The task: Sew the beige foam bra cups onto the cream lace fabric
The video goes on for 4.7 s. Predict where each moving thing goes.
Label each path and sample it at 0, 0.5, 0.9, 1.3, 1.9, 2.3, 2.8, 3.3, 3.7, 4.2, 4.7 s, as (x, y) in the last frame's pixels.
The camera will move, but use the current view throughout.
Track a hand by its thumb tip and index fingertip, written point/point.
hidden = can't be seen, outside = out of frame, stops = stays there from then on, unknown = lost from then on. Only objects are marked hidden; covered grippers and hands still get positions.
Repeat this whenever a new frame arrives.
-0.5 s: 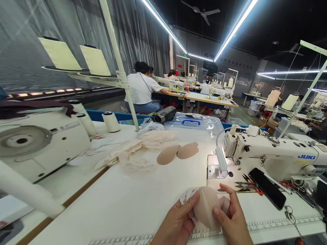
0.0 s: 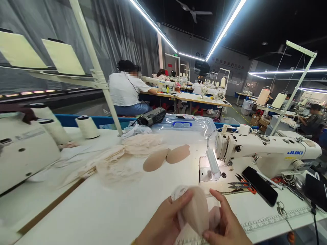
cream lace piece with foam cup: (195, 210) (211, 196) (210, 196) (210, 197) (212, 192) (212, 189) (215, 184) stops
left hand: (193, 191)/(195, 192) (199, 201)/(198, 207) (199, 198)/(203, 205) (202, 195)/(202, 203) (198, 184)/(200, 190) (201, 180)/(200, 189) (208, 176)/(208, 185) (204, 184)/(207, 187) (199, 191)/(205, 191) unknown
right hand: (205, 232)/(211, 191) (219, 181)/(215, 189) (222, 181)/(216, 187) (222, 181)/(217, 188) (221, 184)/(215, 189) (219, 189)/(217, 196) (227, 180)/(220, 179) (227, 179)/(219, 175) (224, 180)/(219, 184) (224, 182)/(215, 182) (226, 180)/(218, 179)

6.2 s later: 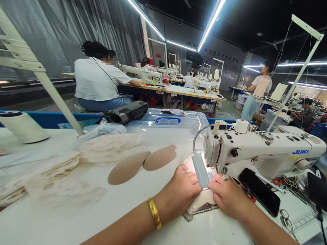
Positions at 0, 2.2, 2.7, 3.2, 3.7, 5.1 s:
cream lace fabric piece: hidden hidden (160, 225) (161, 242) outside (170, 239)
beige foam bra cup: (128, 168) (128, 168) (128, 168) (135, 163) (155, 196) (168, 225)

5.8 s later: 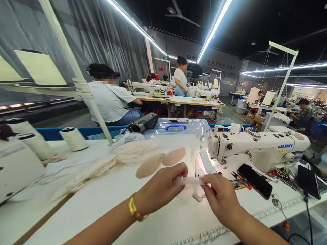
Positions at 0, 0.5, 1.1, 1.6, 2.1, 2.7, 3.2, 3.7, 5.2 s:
cream lace fabric piece: (188, 185) (191, 182) (191, 179) (193, 175) (196, 170) (197, 169) (192, 189) (181, 211) (198, 215)
beige foam bra cup: (189, 181) (202, 183) (204, 179) (206, 178) (206, 174) (205, 173) (190, 188) (174, 220) (195, 220)
left hand: (181, 182)/(181, 186) (190, 191)/(194, 199) (199, 188)/(202, 193) (203, 182)/(203, 188) (205, 178)/(207, 182) (204, 173)/(206, 178) (178, 196)/(185, 185) unknown
right hand: (205, 186)/(200, 188) (211, 187)/(207, 193) (214, 186)/(206, 191) (216, 185)/(213, 189) (217, 183)/(214, 187) (218, 180)/(215, 185) (197, 188)/(201, 179) (191, 229)/(194, 208) (207, 205)/(214, 188)

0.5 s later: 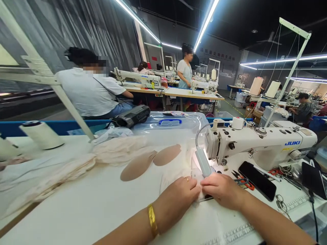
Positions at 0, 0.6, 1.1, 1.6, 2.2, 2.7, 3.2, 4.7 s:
cream lace fabric piece: (186, 184) (186, 181) (189, 176) (192, 170) (194, 168) (188, 194) (174, 223) (194, 228)
beige foam bra cup: (199, 189) (201, 187) (203, 185) (203, 181) (202, 177) (187, 196) (173, 232) (194, 234)
left hand: (186, 194)/(191, 203) (196, 191)/(199, 196) (200, 184)/(200, 190) (203, 179)/(205, 184) (201, 173)/(203, 178) (171, 202)/(179, 189) unknown
right hand: (209, 188)/(204, 196) (212, 188)/(204, 194) (215, 186)/(211, 191) (216, 183)/(213, 188) (218, 181)/(214, 186) (193, 194)/(198, 181) outside/(190, 217) (205, 216)/(213, 190)

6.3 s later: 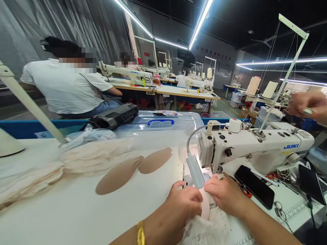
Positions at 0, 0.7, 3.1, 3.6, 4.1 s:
cream lace fabric piece: (204, 219) (202, 217) (201, 190) (196, 197) (199, 194)
beige foam bra cup: (204, 206) (201, 201) (200, 191) (195, 199) (196, 196)
left hand: (185, 226)/(196, 223) (181, 218)/(190, 220) (180, 210)/(198, 202) (180, 197)/(195, 199) (183, 195)/(199, 196)
right hand: (212, 189)/(208, 198) (215, 188)/(205, 195) (215, 183)/(212, 189) (201, 195)/(198, 186) (209, 190)/(209, 196)

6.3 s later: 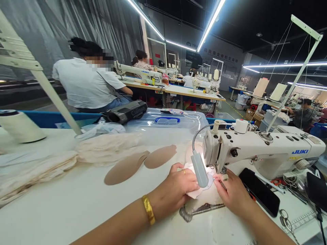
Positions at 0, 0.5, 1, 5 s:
cream lace fabric piece: (202, 189) (200, 187) (201, 189) outside
beige foam bra cup: (198, 189) (196, 182) (195, 180) hidden
left hand: (186, 193)/(194, 196) (196, 202)/(194, 206) (195, 190)/(197, 197) (106, 176)/(120, 169)
right hand: (218, 181)/(214, 183) (211, 198)/(208, 203) (212, 192)/(211, 198) (223, 208)/(219, 214)

